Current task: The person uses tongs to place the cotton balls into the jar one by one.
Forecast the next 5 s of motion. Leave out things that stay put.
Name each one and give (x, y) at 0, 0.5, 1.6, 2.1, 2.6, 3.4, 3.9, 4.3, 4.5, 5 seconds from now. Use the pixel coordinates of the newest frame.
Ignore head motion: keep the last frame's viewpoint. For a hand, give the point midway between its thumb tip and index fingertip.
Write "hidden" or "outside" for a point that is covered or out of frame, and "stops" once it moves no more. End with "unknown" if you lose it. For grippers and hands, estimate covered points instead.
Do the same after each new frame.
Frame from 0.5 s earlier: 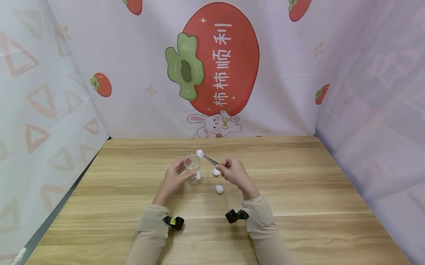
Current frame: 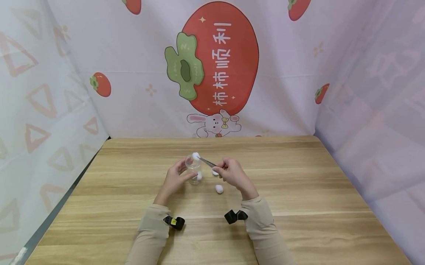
metal tweezers: (209, 163) (208, 164) (207, 164) (207, 165) (209, 164) (218, 165) (222, 170) (224, 173) (226, 174) (231, 174)
white cotton ball: (196, 156) (195, 158) (196, 178) (196, 178) (196, 178) hidden hidden hidden hidden hidden
right hand: (215, 171) (214, 172) (213, 173) (213, 173) (215, 171) (226, 173) (231, 177) (233, 180) (233, 181) (237, 181)

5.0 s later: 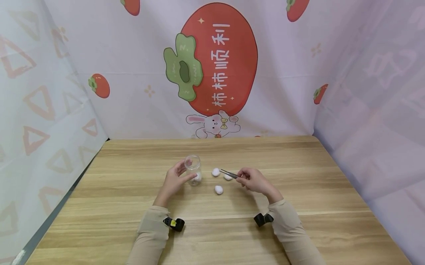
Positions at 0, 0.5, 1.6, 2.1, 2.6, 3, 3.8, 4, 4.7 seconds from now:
metal tweezers: (230, 174) (230, 180) (228, 187) (229, 188) (229, 188) (229, 188) (229, 184) (228, 182) (227, 179)
white cotton ball: (219, 190) (219, 190) (219, 190) (219, 190) (218, 189) (218, 189) (217, 184) (217, 182) (216, 178)
right hand: (237, 182) (238, 185) (237, 191) (237, 192) (236, 193) (237, 192) (237, 189) (236, 187) (236, 183)

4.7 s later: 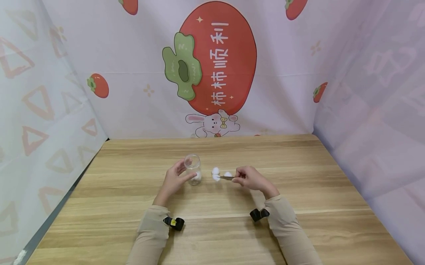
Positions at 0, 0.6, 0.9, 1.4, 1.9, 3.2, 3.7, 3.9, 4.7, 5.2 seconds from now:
clear jar: (193, 169) (193, 170) (193, 169) (193, 169) (195, 170) (202, 173) stops
metal tweezers: (227, 178) (225, 172) (224, 170) (224, 167) (224, 166) (216, 165) (215, 165) (214, 166) (215, 165) (220, 162)
white cotton ball: (216, 177) (213, 170) (213, 169) (211, 164) (211, 163) (204, 161) (202, 162) (202, 162) (203, 177) hidden
right hand: (235, 183) (232, 178) (231, 176) (231, 173) (231, 173) (223, 173) (221, 173) (221, 174) (223, 173) (227, 170)

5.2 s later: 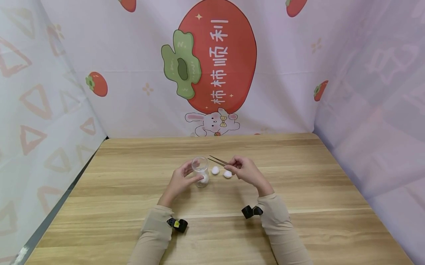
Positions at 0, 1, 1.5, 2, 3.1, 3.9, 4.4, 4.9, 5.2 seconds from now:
metal tweezers: (219, 161) (224, 164) (232, 167) (236, 170) (240, 176) stops
right hand: (227, 169) (232, 171) (239, 173) (243, 175) (252, 183) (247, 184) stops

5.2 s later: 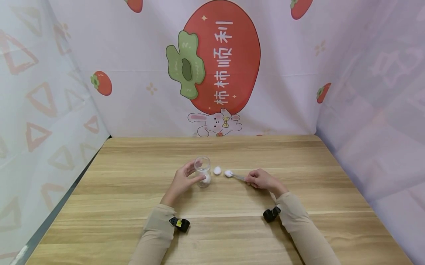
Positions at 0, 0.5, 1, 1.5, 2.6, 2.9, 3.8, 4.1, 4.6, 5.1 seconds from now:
metal tweezers: (239, 177) (238, 174) (237, 171) (235, 169) (229, 166) (227, 164) (222, 164) (220, 164) (218, 165) (215, 165)
white cotton ball: (228, 173) (227, 170) (225, 166) (224, 165) (217, 160) (215, 159) (209, 159) (207, 159) (205, 160) (203, 161)
right hand: (248, 183) (248, 180) (246, 178) (246, 177) (239, 173) (238, 172) (232, 172) (230, 172) (228, 172) (226, 173)

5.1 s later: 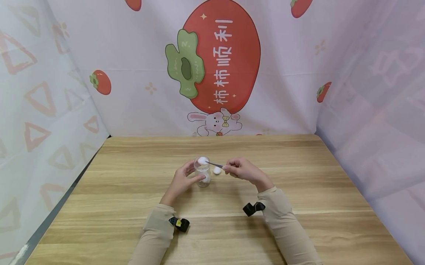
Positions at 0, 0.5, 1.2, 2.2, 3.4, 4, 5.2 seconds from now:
metal tweezers: (215, 164) (215, 164) (221, 164) (226, 170) (228, 176) stops
white cotton ball: (203, 160) (205, 173) hidden hidden hidden hidden hidden
right hand: (225, 172) (225, 172) (230, 172) (235, 178) (234, 183) stops

